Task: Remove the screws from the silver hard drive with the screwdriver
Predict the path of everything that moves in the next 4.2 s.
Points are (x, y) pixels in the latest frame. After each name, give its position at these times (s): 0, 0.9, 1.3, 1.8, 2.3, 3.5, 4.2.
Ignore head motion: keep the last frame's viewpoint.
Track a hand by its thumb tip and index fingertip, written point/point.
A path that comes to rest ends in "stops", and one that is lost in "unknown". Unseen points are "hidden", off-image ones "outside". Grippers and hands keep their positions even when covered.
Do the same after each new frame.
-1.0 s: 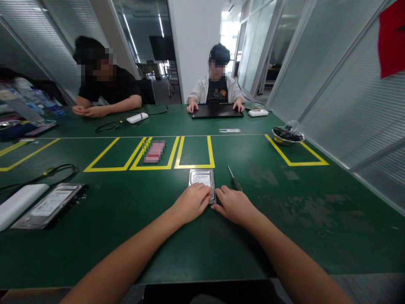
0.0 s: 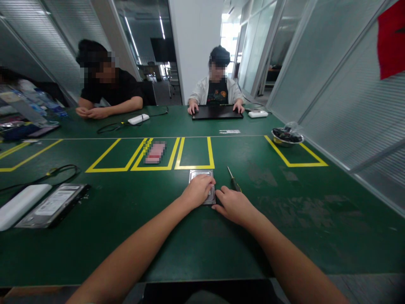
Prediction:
left hand: (212, 184)/(214, 185) (212, 185)/(215, 185) (212, 187)/(215, 185) (211, 187)/(212, 184) (215, 201)/(211, 199) (216, 197)/(216, 184) (216, 198)/(216, 185)
right hand: (215, 207)/(218, 198) (215, 206)/(218, 197) (215, 207)/(217, 197) (215, 207)/(218, 198) (219, 206)/(221, 200) (235, 195)/(234, 193) (234, 196)/(232, 191)

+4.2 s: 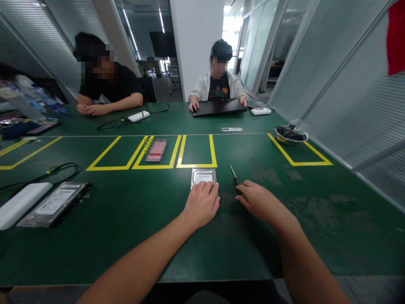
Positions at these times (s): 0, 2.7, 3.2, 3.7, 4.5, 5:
black and yellow screwdriver: (236, 180) (236, 180) (233, 175) (238, 164) (226, 169) (225, 169)
left hand: (219, 198)/(219, 185) (218, 207)/(218, 189) stops
right hand: (238, 196)/(236, 191) (312, 218)/(305, 209) (235, 188)/(233, 182) (240, 160)/(239, 158) (227, 168)/(234, 155) (226, 168)/(232, 156)

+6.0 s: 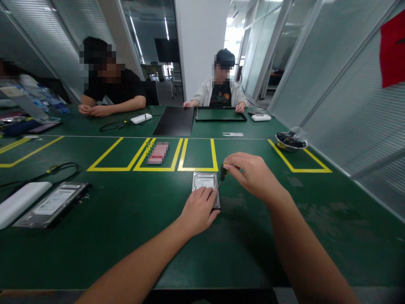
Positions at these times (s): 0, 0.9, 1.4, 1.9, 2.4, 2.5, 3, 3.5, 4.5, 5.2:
right hand: (227, 166)/(225, 169) (227, 166)/(224, 168) (224, 169)/(220, 166) (225, 166)/(221, 167) (225, 167)/(222, 168) (224, 167)/(222, 168) (227, 165)/(220, 163) (226, 165)/(222, 165) (223, 166)/(219, 163) (224, 167)/(221, 166)

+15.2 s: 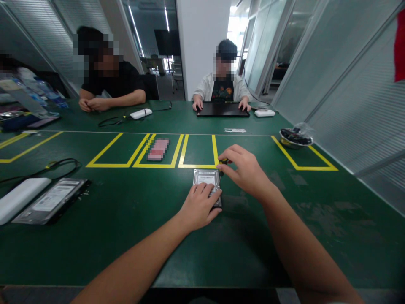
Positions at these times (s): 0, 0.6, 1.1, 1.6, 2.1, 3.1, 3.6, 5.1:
right hand: (220, 165)/(219, 162) (222, 164)/(220, 158) (221, 163)/(219, 157) (222, 165)/(219, 161) (224, 165)/(220, 161) (229, 162)/(215, 158) (227, 162)/(218, 161) (225, 164)/(219, 161)

